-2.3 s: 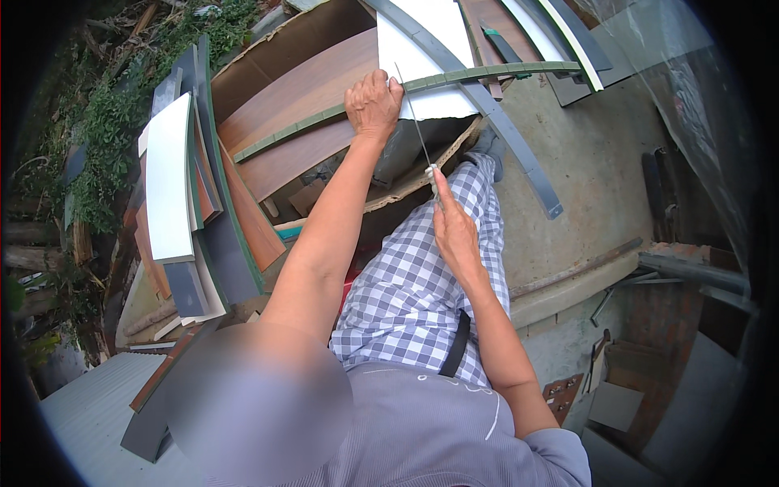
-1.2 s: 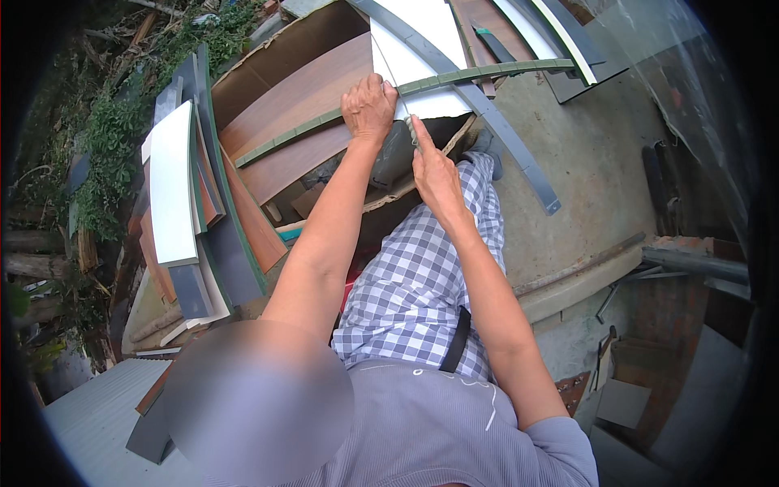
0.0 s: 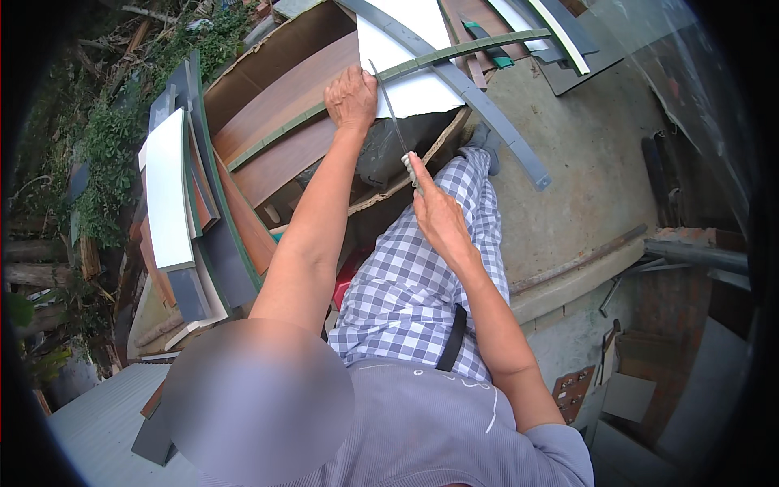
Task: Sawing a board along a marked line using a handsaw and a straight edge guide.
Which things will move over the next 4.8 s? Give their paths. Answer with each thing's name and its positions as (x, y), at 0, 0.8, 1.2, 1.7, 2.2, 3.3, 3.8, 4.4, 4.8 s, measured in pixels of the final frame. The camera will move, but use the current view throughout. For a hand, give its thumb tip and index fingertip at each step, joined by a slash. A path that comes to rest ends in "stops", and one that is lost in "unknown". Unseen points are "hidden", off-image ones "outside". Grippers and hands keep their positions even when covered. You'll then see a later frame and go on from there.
small handsaw with wrapped handle: (402, 141) (399, 125) (396, 110) (403, 125) (408, 143) (398, 117) (399, 109) (400, 113) (398, 137)
right hand: (420, 198)/(417, 156) (420, 179)/(419, 138) (413, 157)/(411, 118) (421, 180)/(421, 138) (423, 195)/(426, 153) (417, 172)/(418, 130) (419, 160)/(416, 118) (416, 165)/(417, 123) (416, 195)/(422, 154)

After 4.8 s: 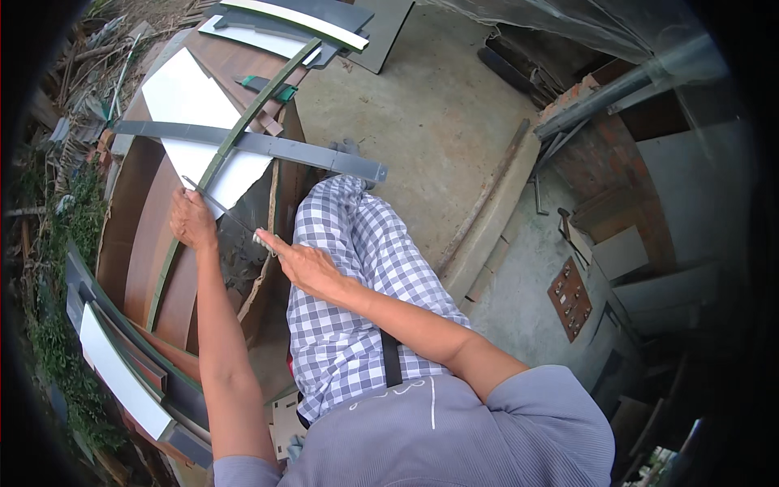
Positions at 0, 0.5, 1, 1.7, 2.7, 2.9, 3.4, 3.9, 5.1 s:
small handsaw with wrapped handle: (241, 226) (238, 226) (240, 225) (245, 220) (236, 215) (241, 219) (240, 213) (218, 199) (211, 189)
right hand: (287, 260)/(265, 227) (282, 264)/(255, 232) (284, 262)/(256, 230) (289, 258)/(266, 225) (277, 248)/(254, 213) (286, 257)/(260, 225) (281, 251)/(257, 218) (253, 225)/(233, 195) (245, 214)/(225, 183)

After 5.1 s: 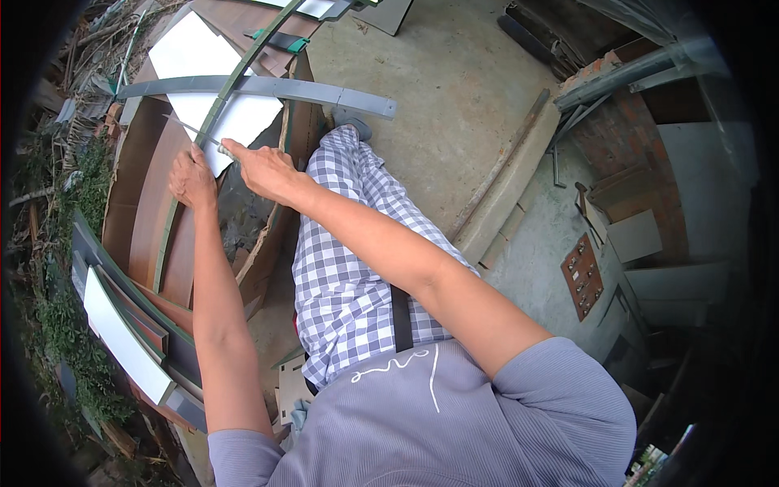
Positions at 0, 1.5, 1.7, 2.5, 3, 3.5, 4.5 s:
small handsaw with wrapped handle: (214, 142) (220, 156) (255, 172) (235, 156) (268, 174) (286, 158) (263, 178)
long narrow green board strip: (207, 127) (201, 135) (208, 133) (206, 135) (207, 136) (204, 142) (218, 127)
left hand: (197, 144)/(189, 158) (192, 152)/(186, 167) (200, 147)/(192, 162) (199, 148)/(192, 161) (200, 148)/(193, 161) (188, 168)/(177, 165) (195, 159)/(196, 170)
right hand: (249, 166)/(228, 136) (261, 184)/(240, 155) (300, 206)/(278, 171) (273, 185)/(253, 150) (312, 209)/(294, 171) (326, 205)/(320, 165) (309, 210)/(286, 184)

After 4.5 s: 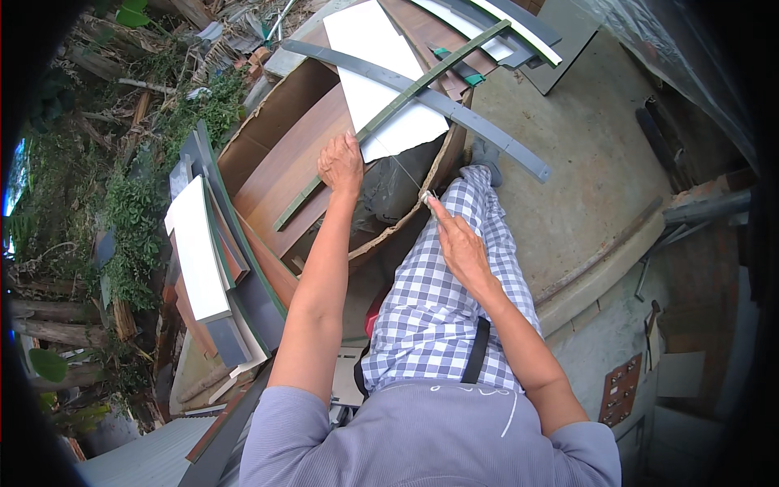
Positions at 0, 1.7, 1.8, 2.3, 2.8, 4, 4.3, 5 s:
small handsaw with wrapped handle: (414, 183) (397, 159) (401, 168) (393, 156) (402, 168) (410, 181) (392, 152) (388, 149)
right hand: (441, 229)/(433, 199) (425, 206)/(415, 175) (427, 212)/(417, 182) (420, 196)/(408, 168) (429, 210)/(417, 180) (437, 226)/(425, 197) (416, 188)/(404, 160) (411, 185)/(400, 155)

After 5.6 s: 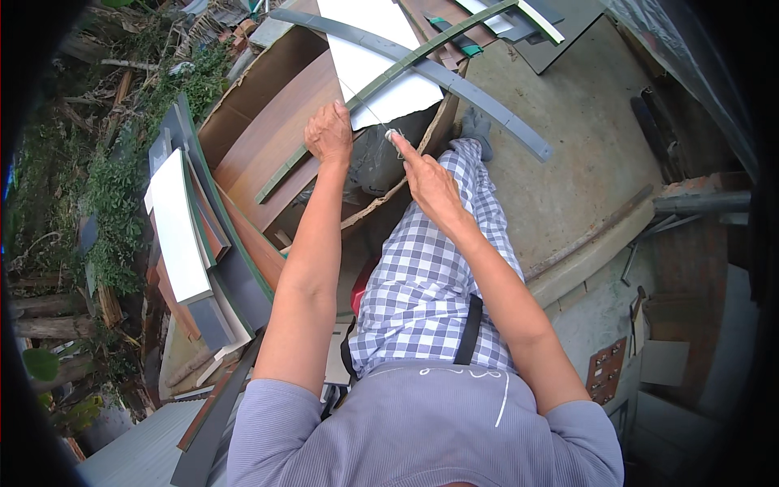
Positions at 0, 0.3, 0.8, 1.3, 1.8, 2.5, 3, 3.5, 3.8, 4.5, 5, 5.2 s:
small handsaw with wrapped handle: (383, 124) (387, 131) (381, 120) (398, 143) (395, 142) (399, 148) (381, 120) (383, 123) (393, 140) (385, 133) (380, 119) (387, 133)
right hand: (409, 168)/(398, 134) (413, 177)/(402, 145) (407, 163)/(395, 133) (425, 190)/(415, 158) (423, 191)/(412, 160) (424, 198)/(415, 166) (406, 162)/(396, 132) (410, 166)/(399, 134) (420, 185)/(410, 154) (413, 179)/(401, 147) (409, 162)/(397, 131) (415, 178)/(405, 147)

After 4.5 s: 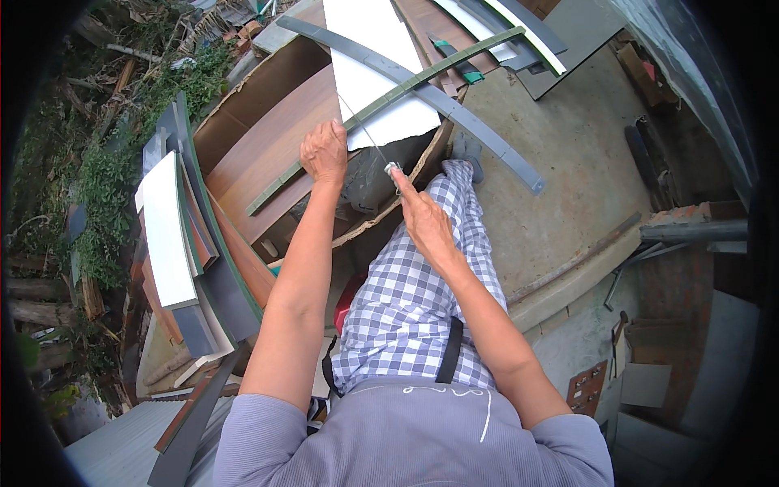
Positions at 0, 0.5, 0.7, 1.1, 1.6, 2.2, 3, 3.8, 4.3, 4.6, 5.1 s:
small handsaw with wrapped handle: (382, 155) (378, 140) (384, 155) (380, 146) (393, 169) (394, 172) (386, 152) (378, 140) (387, 155) (391, 161) (382, 147)
right hand: (406, 203)/(397, 171) (403, 186)/(394, 154) (408, 201)/(401, 170) (404, 192)/(396, 159) (416, 215)/(409, 183) (416, 222)/(409, 190) (410, 198)/(401, 165) (402, 183)/(394, 153) (413, 199)/(404, 168) (417, 209)/(406, 179) (406, 191)/(396, 159)

